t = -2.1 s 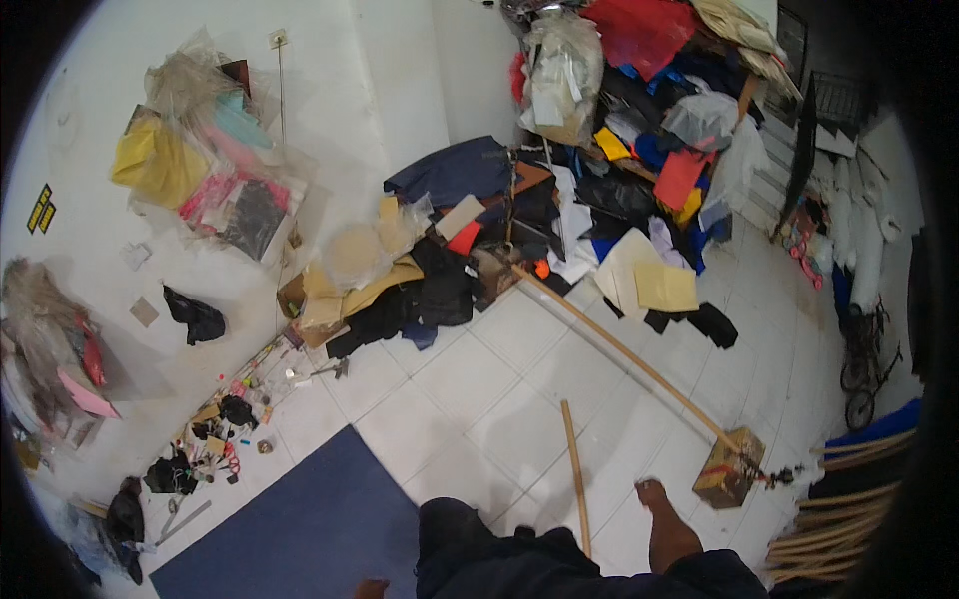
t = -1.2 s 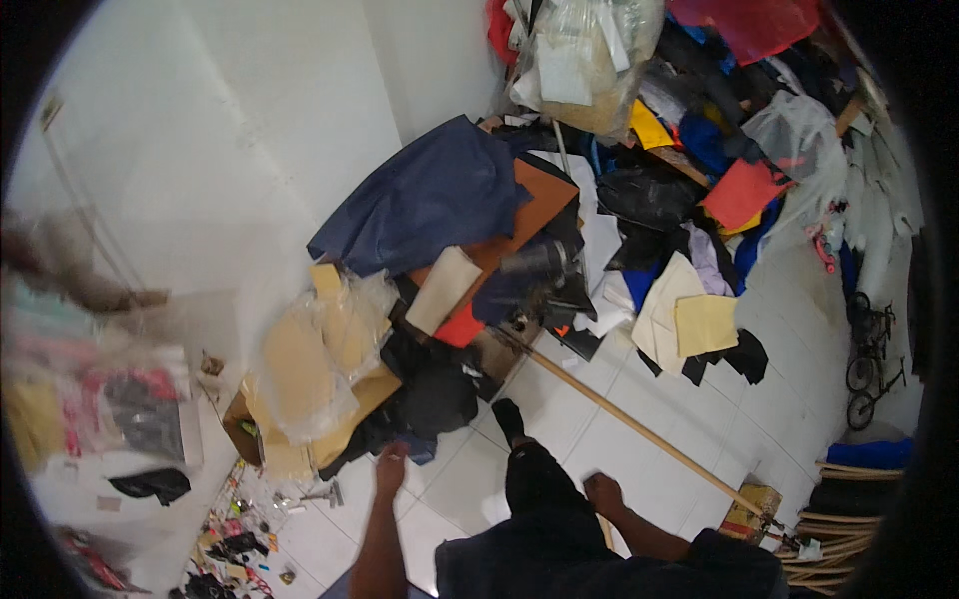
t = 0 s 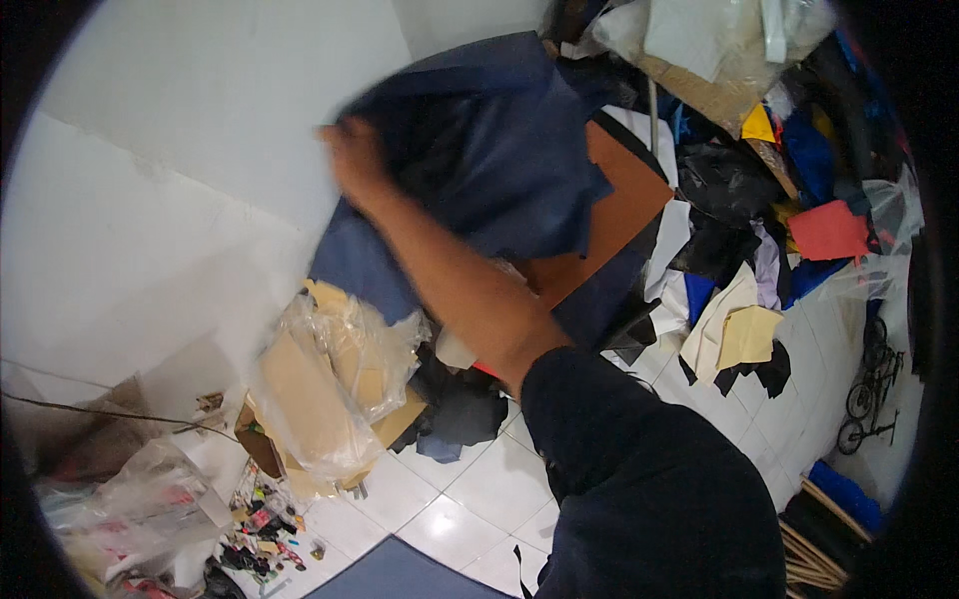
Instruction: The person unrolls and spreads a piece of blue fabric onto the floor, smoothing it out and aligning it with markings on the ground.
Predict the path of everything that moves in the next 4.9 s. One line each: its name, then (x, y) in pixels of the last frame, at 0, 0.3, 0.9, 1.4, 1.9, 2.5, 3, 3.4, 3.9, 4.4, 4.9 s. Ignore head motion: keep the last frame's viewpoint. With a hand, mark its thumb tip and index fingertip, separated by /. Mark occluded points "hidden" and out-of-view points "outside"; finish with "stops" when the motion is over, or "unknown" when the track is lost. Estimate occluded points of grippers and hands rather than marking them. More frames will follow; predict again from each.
irregular navy fabric piece: (457, 157) (310, 124) outside hidden hidden hidden hidden hidden hidden hidden outside
left hand: (451, 593)/(447, 587) (369, 584)/(345, 571) outside unknown

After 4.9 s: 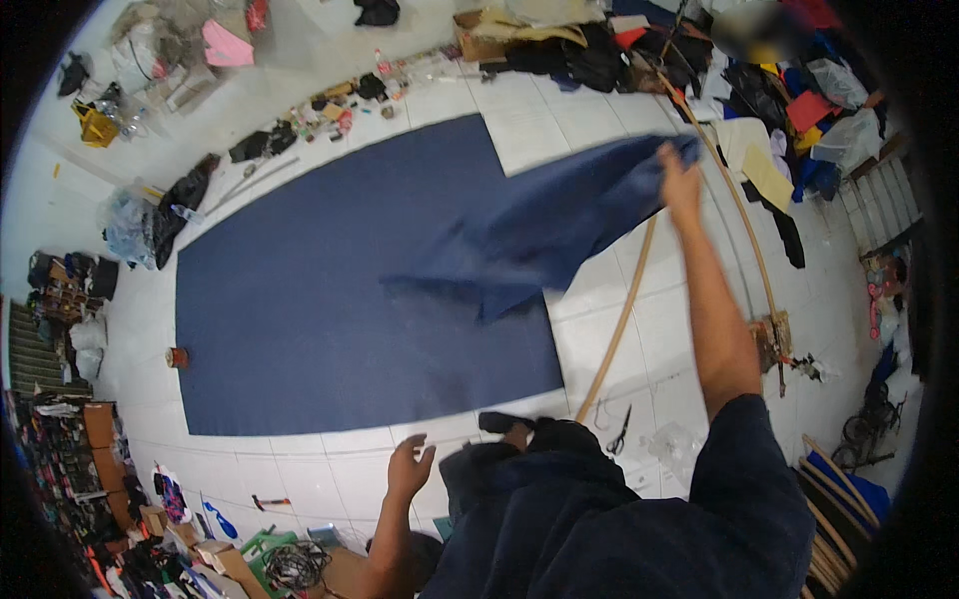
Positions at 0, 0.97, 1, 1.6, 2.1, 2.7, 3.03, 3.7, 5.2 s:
irregular navy fabric piece: (554, 225) (600, 291) (603, 289) (560, 347) stops
large chalk-marked blue fabric sheet: (352, 292) (352, 292) (352, 292) (352, 292) (352, 292) (429, 360) (432, 357) (409, 348) (373, 362)
left hand: (432, 451)/(423, 440) (442, 424)/(440, 410) (446, 422)/(446, 406) (466, 413)/(468, 402) (463, 405)/(464, 404) (462, 415)/(465, 400) (463, 415)/(464, 401) (434, 419)/(432, 409) (471, 426)/(467, 413)
right hand: (652, 147)/(671, 154) (633, 352)/(650, 350) (635, 354)/(651, 353) (543, 394)/(554, 383) (541, 384)/(561, 374) (549, 375)/(560, 371) (549, 362)/(551, 359) (500, 333)/(496, 330) (374, 410)/(374, 406)

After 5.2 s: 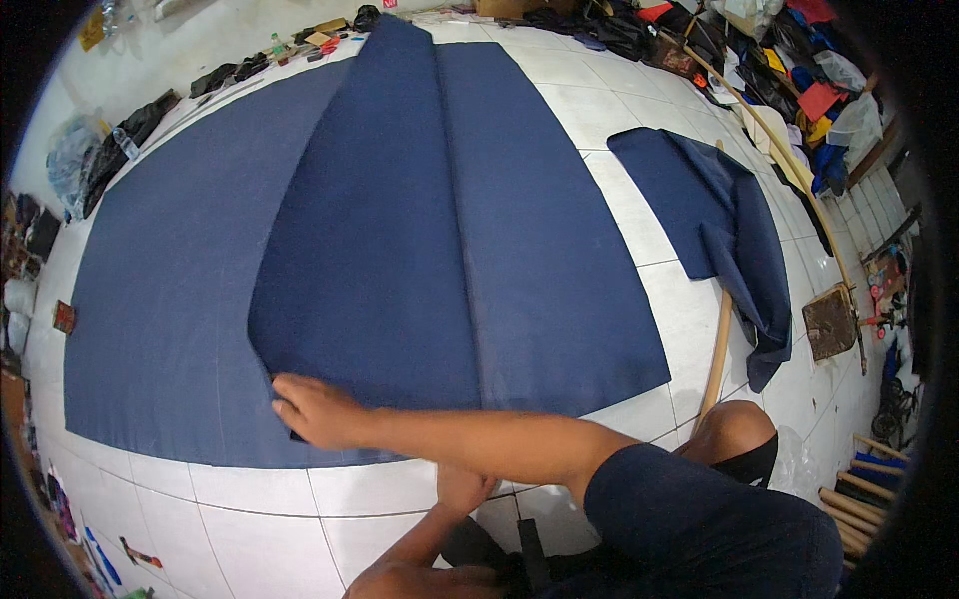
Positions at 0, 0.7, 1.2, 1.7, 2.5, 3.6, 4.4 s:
irregular navy fabric piece: (712, 210) (712, 210) (735, 229) (823, 233) (658, 305) (791, 199) hidden
large chalk-marked blue fabric sheet: (292, 270) (281, 261) (228, 260) stops
left hand: (497, 471)/(487, 443) (409, 448)/(417, 463) (408, 453)/(402, 461) (527, 198)/(519, 241) (477, 409)/(462, 385) (617, 420)/(570, 359) unknown
right hand: (274, 404)/(280, 397) (496, 354)/(485, 332) (779, 325)/(793, 325) (701, 306)/(686, 255) (679, 305)/(672, 322) (712, 165)/(707, 153) unknown

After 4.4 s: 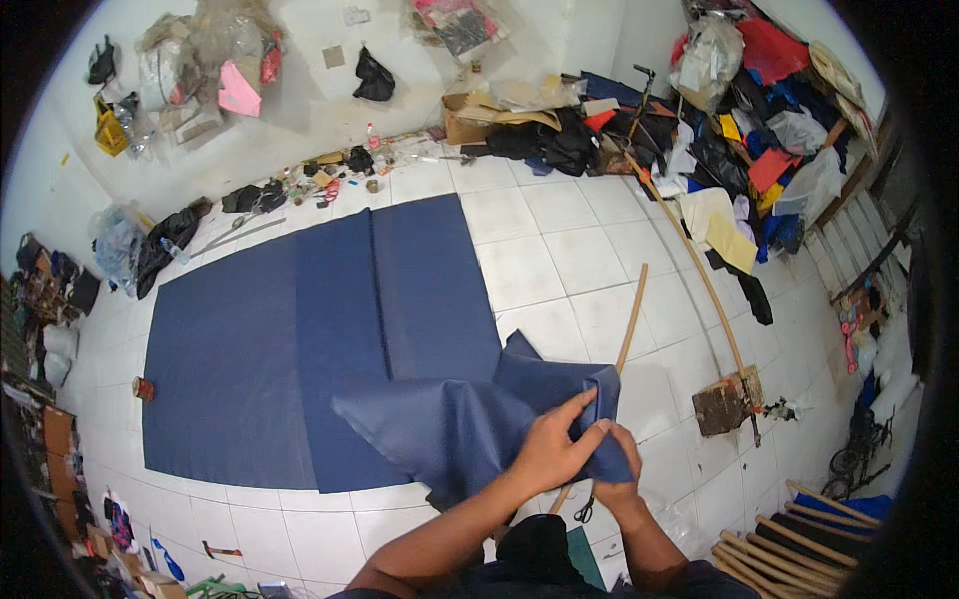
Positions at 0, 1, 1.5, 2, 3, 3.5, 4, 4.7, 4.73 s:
irregular navy fabric piece: (487, 424) (423, 322) (338, 228) (403, 274) (389, 130) (390, 71) (429, 11) (398, 125) (390, 136)
left hand: (599, 430)/(589, 398) (388, 409)/(391, 393) (187, 260)/(194, 263) (343, 425)/(351, 418) (227, 56)/(231, 60) outside outside (405, 265)/(358, 225) (413, 275)/(361, 239)
right hand: (583, 463)/(611, 422) (679, 16)/(616, 37) (568, 57)/(562, 80) (557, 306)/(536, 316) (480, 22)/(478, 28) outside (316, 218)/(352, 204) (416, 113)/(404, 123) (414, 119)/(402, 128)

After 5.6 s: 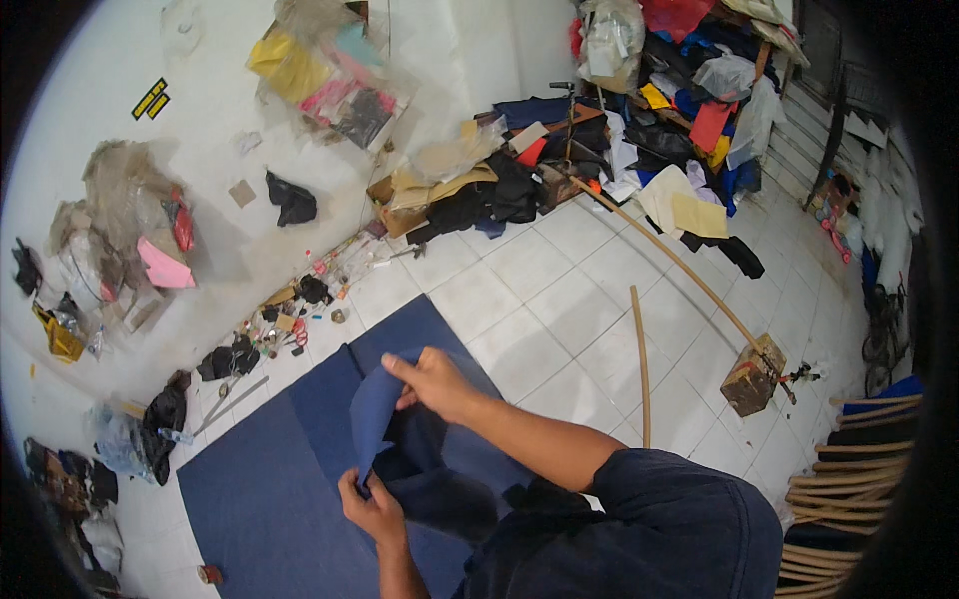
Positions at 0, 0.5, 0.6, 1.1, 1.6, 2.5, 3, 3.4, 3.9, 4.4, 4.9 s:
irregular navy fabric piece: (420, 449) (416, 391) (411, 396) (433, 416) (422, 372) (475, 392) (474, 423) (489, 366) (481, 403) (455, 471) (438, 438)
left hand: (365, 474)/(356, 466) (384, 450)/(393, 449) (363, 435)/(379, 436) (380, 453)/(388, 433) (386, 470)/(375, 453) (405, 536)/(397, 523) (467, 488)/(424, 461) (459, 459)/(449, 437) (366, 499)/(354, 482) (425, 518)/(407, 486) (392, 438)/(382, 425)
right hand: (386, 360)/(388, 383) (401, 275)/(411, 291) (405, 274)/(413, 293) (430, 275)/(428, 289) (458, 254)/(445, 260) (541, 249)/(523, 261) (510, 345)/(498, 356) (538, 300)/(503, 308) (582, 275)/(582, 281) (500, 441)/(489, 432) (500, 357)/(470, 308)

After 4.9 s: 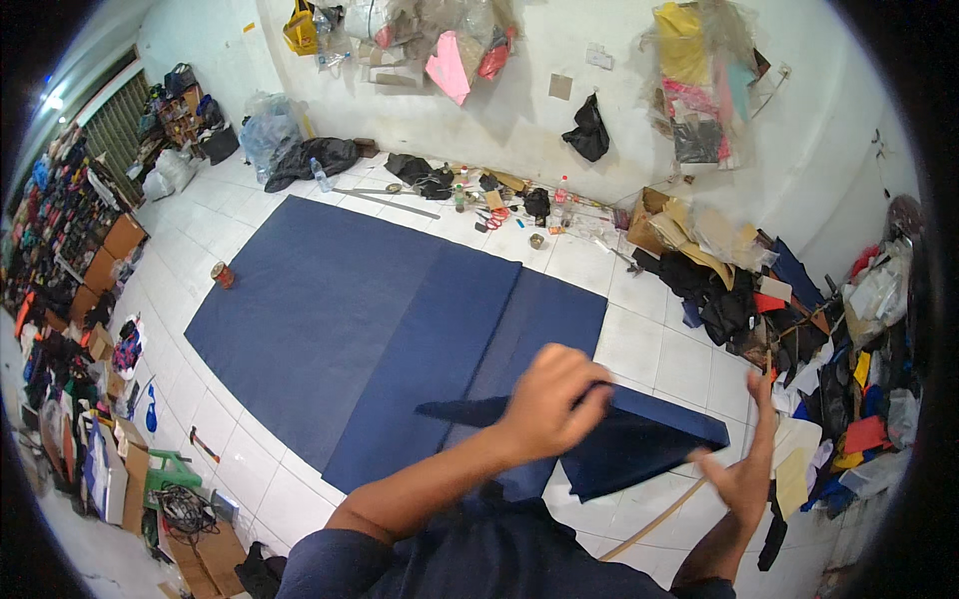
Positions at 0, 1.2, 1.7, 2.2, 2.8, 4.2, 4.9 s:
irregular navy fabric piece: (629, 434) (647, 302) (672, 328) (751, 426) (517, 465) (513, 486) (497, 476)
left hand: (595, 397)/(605, 382) (571, 110)/(564, 92) unknown
right hand: (711, 428)/(743, 384) (810, 185)/(819, 192) unknown

